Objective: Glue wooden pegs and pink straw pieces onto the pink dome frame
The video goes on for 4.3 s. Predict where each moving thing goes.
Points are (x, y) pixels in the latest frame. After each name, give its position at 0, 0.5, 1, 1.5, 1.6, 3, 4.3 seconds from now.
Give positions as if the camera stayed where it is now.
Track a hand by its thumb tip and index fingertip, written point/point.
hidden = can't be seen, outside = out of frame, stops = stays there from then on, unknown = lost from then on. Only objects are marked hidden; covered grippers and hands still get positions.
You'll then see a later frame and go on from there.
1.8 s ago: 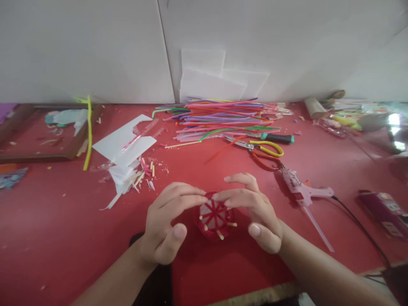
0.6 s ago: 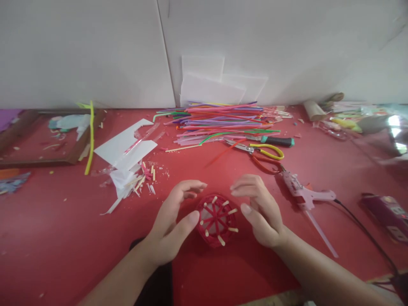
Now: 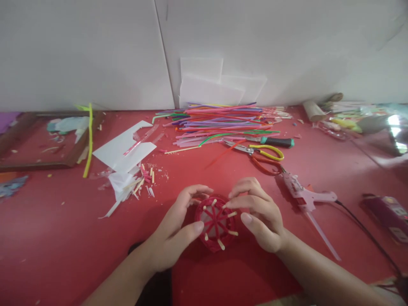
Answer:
pink dome frame with wooden pegs: (216, 223) (216, 222) (215, 223) (208, 207) (208, 208) (209, 204) (215, 214)
left hand: (201, 221)/(208, 191) (211, 253)/(211, 190) (213, 252)/(215, 195) (219, 240)/(194, 182) (217, 236)/(199, 184) (211, 223)/(193, 183) (217, 234)/(209, 192)
right hand: (241, 216)/(227, 210) (250, 227)/(235, 219) (268, 257)/(243, 239) (255, 246)/(237, 228) (254, 242)/(235, 226) (228, 208)/(222, 210) (248, 212)/(234, 193)

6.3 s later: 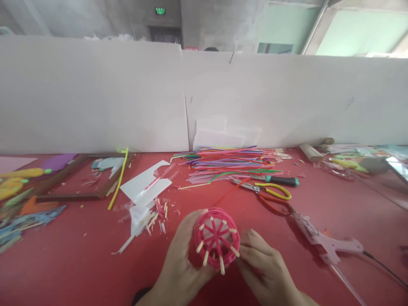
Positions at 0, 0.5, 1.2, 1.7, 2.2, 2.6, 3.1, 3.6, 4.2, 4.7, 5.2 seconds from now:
pink dome frame with wooden pegs: (217, 240) (218, 241) (215, 231) (205, 201) (194, 189) stops
long pinkish-red pipe cleaner: hidden hidden hidden hidden hidden hidden (212, 261) (212, 252) (211, 252) (213, 252) (218, 236)
short pinkish-red pipe cleaner piece: hidden hidden hidden hidden hidden hidden hidden hidden hidden (215, 180) (210, 202)
left hand: (221, 257)/(206, 215) (220, 258)/(210, 219) (215, 248)/(199, 212) (190, 245)/(182, 204) (191, 239)/(191, 213) (192, 241)/(194, 218) (212, 238)/(215, 238) (216, 245)/(215, 240) (218, 250)/(215, 243) (216, 248)/(214, 241) (213, 243)/(212, 237)
right hand: (240, 253)/(225, 259) (242, 243)/(232, 241) (235, 234)/(231, 241) (222, 209)/(216, 211) (229, 172)/(230, 166) (236, 173)/(236, 167) (230, 239)/(217, 241) (250, 183)/(243, 184) (233, 176)/(231, 172) (217, 179)/(216, 178) (213, 195)/(216, 197)

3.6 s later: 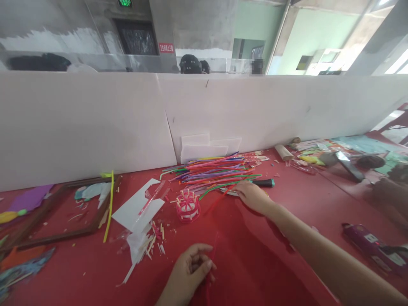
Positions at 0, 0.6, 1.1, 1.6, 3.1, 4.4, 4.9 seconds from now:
long pinkish-red pipe cleaner: (210, 271) (210, 270) (211, 270) (214, 255) (219, 230) stops
short pinkish-red pipe cleaner piece: hidden hidden (206, 193) (204, 220) (199, 241) (205, 249) (207, 250)
left hand: (213, 259)/(211, 252) (215, 262)/(212, 255) (213, 261)/(211, 252) (210, 256)/(208, 250) (192, 244)/(191, 234) (205, 251)/(204, 253) (204, 251)/(205, 257)
right hand: (236, 192)/(231, 193) (222, 186)/(219, 181) (208, 193)/(207, 192) (205, 215)/(209, 214) (211, 195)/(210, 188) (213, 245)/(206, 248) (210, 249)/(207, 252)

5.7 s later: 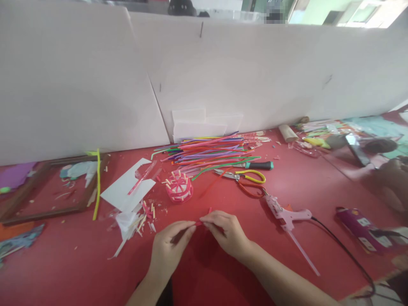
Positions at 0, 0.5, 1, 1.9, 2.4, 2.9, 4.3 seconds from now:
left hand: (192, 228)/(195, 225) (189, 225)/(190, 219) (191, 228)/(192, 226) (188, 228)/(191, 229) (187, 227)/(189, 227) (190, 228)/(191, 234) (186, 225)/(189, 227)
right hand: (206, 223)/(198, 222) (202, 227)/(199, 228) (200, 232)/(199, 226) (204, 226)/(203, 224) (205, 223)/(205, 228) (206, 218)/(206, 226) (200, 134)/(201, 127)

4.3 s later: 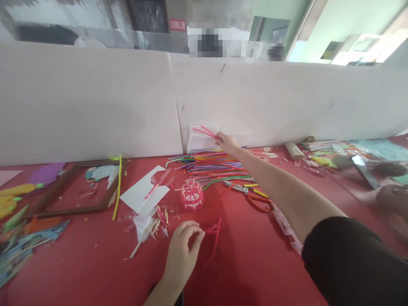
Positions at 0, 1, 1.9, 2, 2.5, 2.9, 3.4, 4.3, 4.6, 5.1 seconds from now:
scissors with red and yellow handles: (251, 193) (251, 193) (271, 211) (271, 214) (265, 277) (259, 267) (257, 267) (261, 283) (257, 282) (256, 276)
long pinkish-red pipe cleaner: (216, 241) (216, 241) (212, 241) (212, 240) (212, 245) (211, 239) (211, 237) (214, 250) (213, 248) (213, 244)
short pinkish-red pipe cleaner piece: (210, 229) (200, 224) stops
small bunch of red pipe cleaners: (209, 133) (223, 165) hidden hidden hidden hidden hidden hidden hidden hidden
left hand: (199, 231)/(201, 234) (194, 229)/(195, 223) (208, 250)/(209, 245) (207, 250)/(208, 243) (208, 255)/(209, 254) (208, 251)/(208, 248) (207, 251)/(208, 247) (211, 256)/(212, 263) (210, 255)/(211, 265) (211, 257)/(210, 269)
right hand: (213, 146)/(213, 140) (245, 187)/(245, 180) (264, 210)/(285, 215) unknown

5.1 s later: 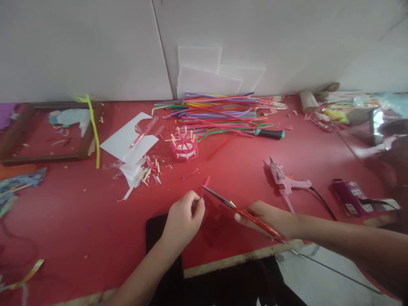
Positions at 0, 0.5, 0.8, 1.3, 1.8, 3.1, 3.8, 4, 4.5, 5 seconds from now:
long pinkish-red pipe cleaner: (203, 190) (201, 190) (202, 191) (199, 191) (199, 191) (192, 191) (200, 191) (198, 191) (196, 200) (197, 191)
left hand: (201, 200)/(199, 209) (201, 198)/(201, 198) (200, 199)/(199, 205) (197, 199)/(197, 206) (197, 199)/(196, 206) (187, 199)/(187, 204) (197, 198)/(196, 205) (196, 196)/(195, 206) (182, 185)/(188, 188) (194, 195)/(192, 199)
right hand: (232, 223)/(257, 227) (232, 224)/(256, 226) (233, 230)/(257, 227) (234, 232)/(258, 226) (236, 231)/(258, 226) (236, 218)/(261, 226) (233, 234)/(258, 232) (231, 236)/(257, 234) (232, 229)/(257, 227) (232, 224)/(255, 223)

